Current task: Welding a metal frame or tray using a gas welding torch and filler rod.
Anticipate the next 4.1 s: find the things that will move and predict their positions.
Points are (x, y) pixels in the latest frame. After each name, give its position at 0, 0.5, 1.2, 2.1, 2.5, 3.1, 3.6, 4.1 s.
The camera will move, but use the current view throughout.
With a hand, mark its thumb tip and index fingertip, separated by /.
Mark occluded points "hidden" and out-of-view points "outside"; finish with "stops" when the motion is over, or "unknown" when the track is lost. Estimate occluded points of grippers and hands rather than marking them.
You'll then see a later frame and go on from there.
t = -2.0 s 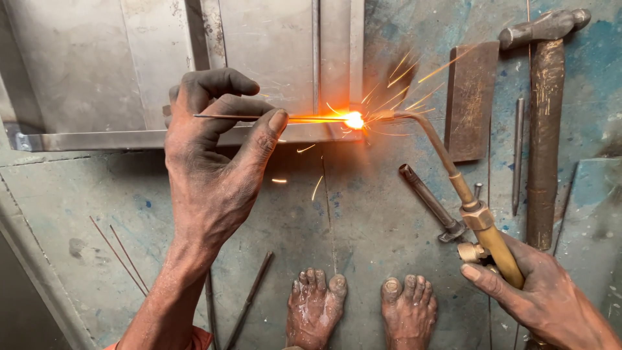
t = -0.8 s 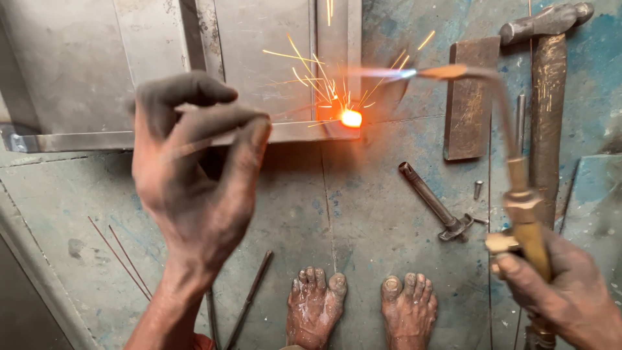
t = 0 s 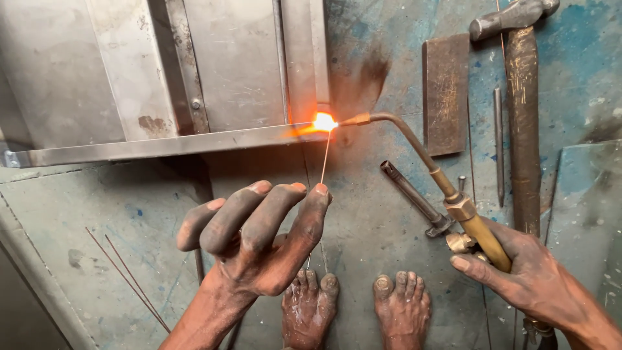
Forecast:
thin filler rod: (322, 183) (324, 183) (322, 182) (323, 181) (323, 180) (321, 178) (322, 177) (309, 172)
left hand: (316, 203)/(326, 209) (315, 203)/(326, 206) (310, 200)/(323, 199) (312, 202)/(324, 200) (312, 203)/(324, 201) (317, 194)/(320, 196) (315, 195)/(322, 193) (318, 188)/(321, 185)

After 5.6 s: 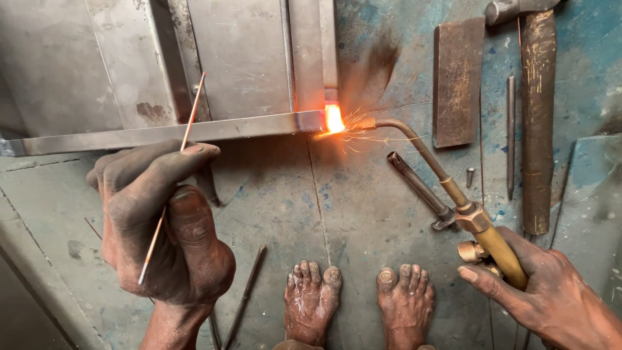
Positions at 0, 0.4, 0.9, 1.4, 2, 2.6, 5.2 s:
left hand: (182, 190)/(188, 174) (185, 186)/(192, 173) (185, 184)/(193, 171) (187, 181)/(198, 168) (189, 181)/(200, 164) (189, 182)/(198, 160) outside
right hand: (467, 273)/(480, 252) (461, 267)/(473, 244) (465, 275)/(478, 246) (464, 270)/(481, 243) (462, 266)/(482, 238) (457, 264)/(481, 234) unknown

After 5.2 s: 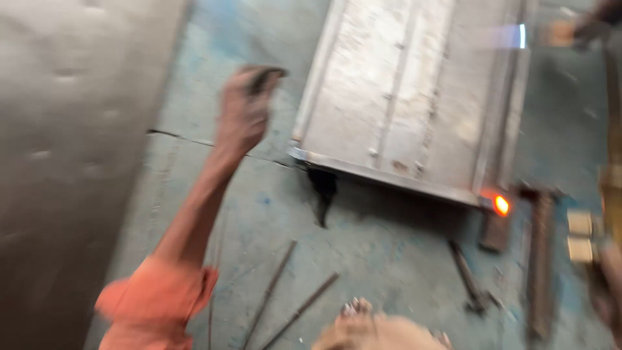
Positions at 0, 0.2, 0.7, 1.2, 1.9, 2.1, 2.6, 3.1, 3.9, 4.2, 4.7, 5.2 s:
brass gas welding torch: hidden (545, 200) (524, 249) (595, 329) (613, 288) (600, 288) (591, 280) (457, 167) (340, 122) (344, 131) (335, 130) (325, 124)
thin filler rod: hidden (306, 127) hidden hidden hidden hidden hidden hidden (404, 192) (394, 204) (387, 204) (380, 200)
steel tray frame: (413, 87) (413, 87) (413, 87) (420, 115) (417, 95) (415, 80) (403, 54) stops
ball-peen hammer: (541, 253) (541, 253) (541, 253) (541, 253) (541, 253) (541, 253) (541, 253) (541, 253) (512, 183) (443, 143) (428, 144) (411, 132)
left hand: (278, 75)/(285, 75) (296, 112)/(303, 110) (353, 132)/(359, 125) (325, 85)/(309, 96) (325, 62)/(313, 74) (322, 43)/(310, 56) (286, 17)/(270, 21) (471, 280)/(470, 257) (375, 218)/(387, 209) (362, 226)/(375, 219) (353, 229)/(370, 221) (348, 226)/(362, 217)

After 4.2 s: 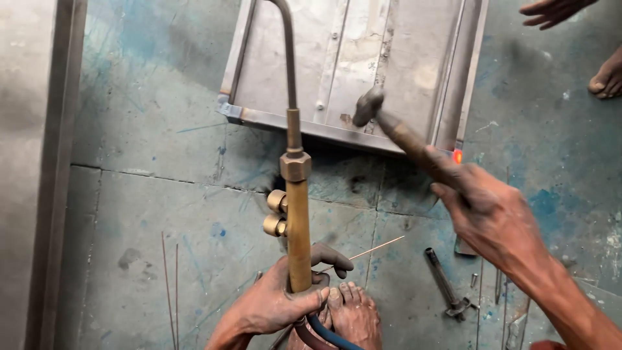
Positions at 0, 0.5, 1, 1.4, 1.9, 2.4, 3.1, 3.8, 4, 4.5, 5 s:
brass gas welding torch: (295, 165) (285, 165) (271, 159) (244, 160) (491, 133) (471, 241) (471, 238) (469, 234) (464, 234) (472, 235) (478, 232)
thin filler rod: (362, 254) (354, 253) (345, 248) (327, 223) (373, 211) (334, 107) (339, 116) (349, 120) (346, 122) (347, 118) (342, 118)
ball-peen hammer: (413, 148) (396, 153) (375, 147) (417, 199) (433, 290) stops
left hand: (325, 293)/(342, 269) (315, 292)/(336, 272) (311, 288)/(327, 267) (307, 284)/(323, 251) (355, 271)/(362, 225) (328, 113)/(329, 98) (334, 124)/(330, 115) (345, 135)/(344, 121) (344, 135)/(341, 120) (344, 126)/(338, 117) (337, 127)/(334, 116)
right hand: (437, 196)/(433, 157) (426, 197)/(415, 155) (406, 183)/(398, 149) (438, 245)/(434, 203) (394, 263)/(403, 235) (483, 269)/(495, 249) (479, 270)/(490, 255) (472, 267)/(481, 249) (472, 268)/(479, 248) (474, 274)/(488, 255) (475, 274)/(495, 256)

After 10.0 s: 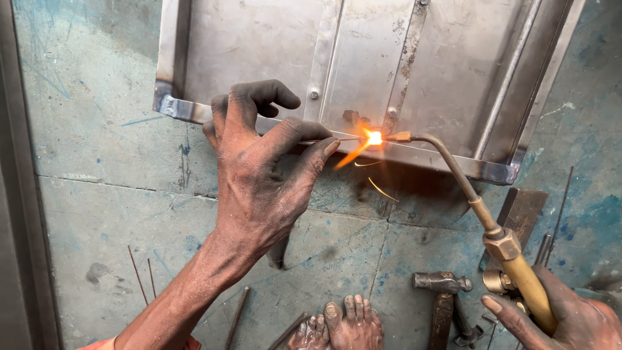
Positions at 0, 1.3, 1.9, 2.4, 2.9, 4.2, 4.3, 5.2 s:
brass gas welding torch: (502, 244) (500, 244) (499, 242) (500, 242) (495, 242) (495, 242) (494, 241) (509, 203)
thin filler rod: (338, 139) (340, 139) (342, 138) (345, 138) (345, 137) (347, 137) (348, 136) (144, 193)
left hand: (334, 153)/(324, 138) (339, 154)/(329, 139) (339, 151)/(328, 138) (341, 152)/(330, 139) (342, 151)/(331, 140) (343, 150)/(332, 139) (345, 153)/(334, 140) (95, 213)/(108, 203)
right hand: (492, 302)/(517, 272) (493, 303)/(515, 274) (489, 300)/(514, 276) (491, 299)/(514, 275) (488, 300)/(509, 270) (489, 300)/(510, 270) (488, 299)/(510, 270) (518, 262)/(523, 238)

